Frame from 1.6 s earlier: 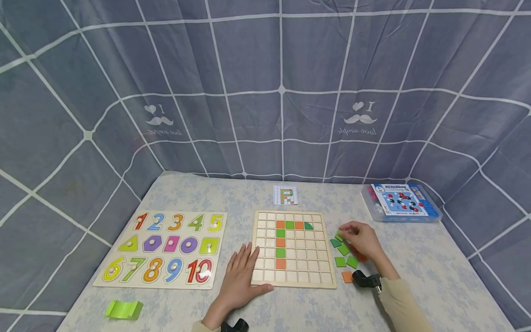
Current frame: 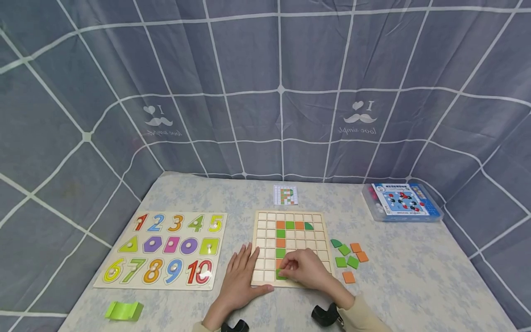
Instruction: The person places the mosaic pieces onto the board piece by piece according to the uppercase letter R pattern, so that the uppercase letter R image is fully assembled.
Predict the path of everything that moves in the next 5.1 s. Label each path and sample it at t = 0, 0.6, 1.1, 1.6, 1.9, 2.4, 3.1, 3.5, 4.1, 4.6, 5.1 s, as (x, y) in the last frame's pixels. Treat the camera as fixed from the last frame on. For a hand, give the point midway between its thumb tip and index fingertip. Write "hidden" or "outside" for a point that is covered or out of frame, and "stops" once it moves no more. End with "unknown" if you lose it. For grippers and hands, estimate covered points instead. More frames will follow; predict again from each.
right hand: (277, 274) (277, 276) (278, 276) (281, 275) (288, 266) (316, 250) (341, 247) stops

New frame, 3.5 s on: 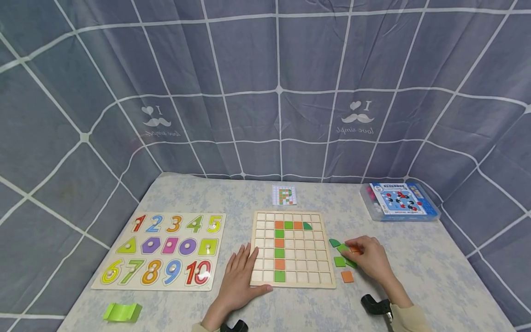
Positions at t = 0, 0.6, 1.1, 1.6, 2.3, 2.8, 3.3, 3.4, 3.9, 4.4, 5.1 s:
light green square tile: (342, 248) (342, 248) (342, 247) (342, 246) (340, 248) (333, 241) (317, 235) (314, 235) (308, 234) stops
right hand: (342, 250) (342, 250) (340, 248) (339, 248) (340, 246) (331, 238) (314, 234) (311, 233) (306, 234) stops

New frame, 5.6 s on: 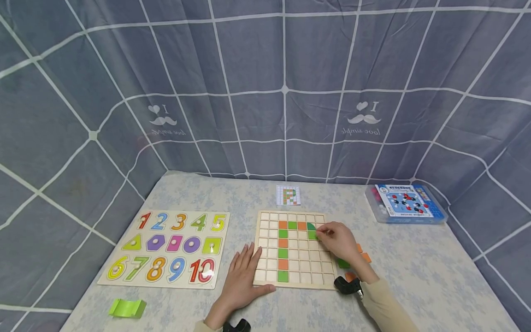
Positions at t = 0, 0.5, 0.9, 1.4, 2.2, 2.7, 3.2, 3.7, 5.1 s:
dark green quarter-circle tile: (337, 243) (337, 243) (337, 243) (336, 242) (338, 242) (340, 243) (340, 243) (337, 237) (313, 244)
right hand: (314, 234) (331, 236) (338, 240) (337, 242) (334, 244) (337, 246) (337, 246) (334, 240) (314, 243)

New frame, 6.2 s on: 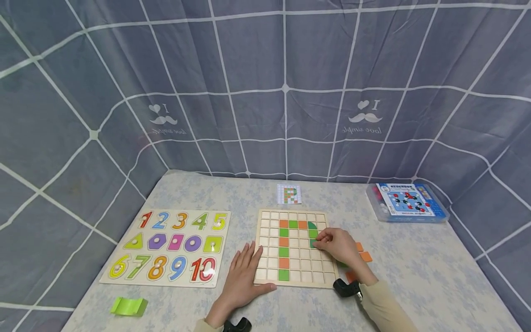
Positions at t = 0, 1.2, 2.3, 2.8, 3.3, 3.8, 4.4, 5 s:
light green square tile: (355, 263) (355, 263) (355, 263) (355, 263) (355, 261) (356, 261) (354, 261) (347, 250)
right hand: (313, 243) (329, 238) (354, 252) (352, 260) (353, 262) (353, 264) (352, 261) (344, 248)

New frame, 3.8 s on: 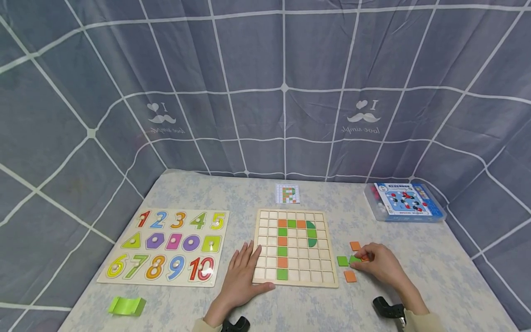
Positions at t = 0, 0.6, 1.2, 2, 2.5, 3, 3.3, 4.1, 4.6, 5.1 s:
light green square tile: (354, 260) (353, 260) (345, 249) (310, 240) (296, 241) stops
right hand: (351, 263) (351, 260) (343, 247) (306, 240) (292, 238) (289, 240) (289, 240) (290, 240) (291, 241) (311, 234)

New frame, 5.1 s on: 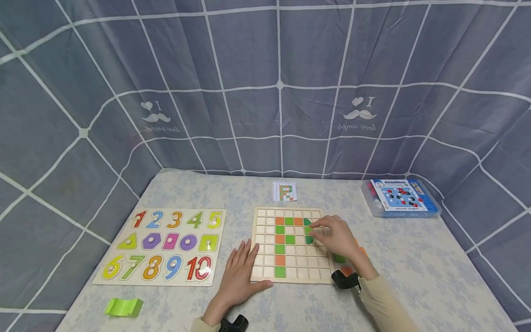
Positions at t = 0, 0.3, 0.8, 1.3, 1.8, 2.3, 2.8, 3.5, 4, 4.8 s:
orange square tile: (352, 242) (352, 242) (352, 242) (352, 242) (353, 242) (352, 242) (353, 241) (350, 241) (329, 233) (300, 236)
right hand: (308, 232) (324, 228) (342, 233) (346, 241) (347, 243) (346, 244) (346, 245) (342, 242) (323, 234) (294, 239)

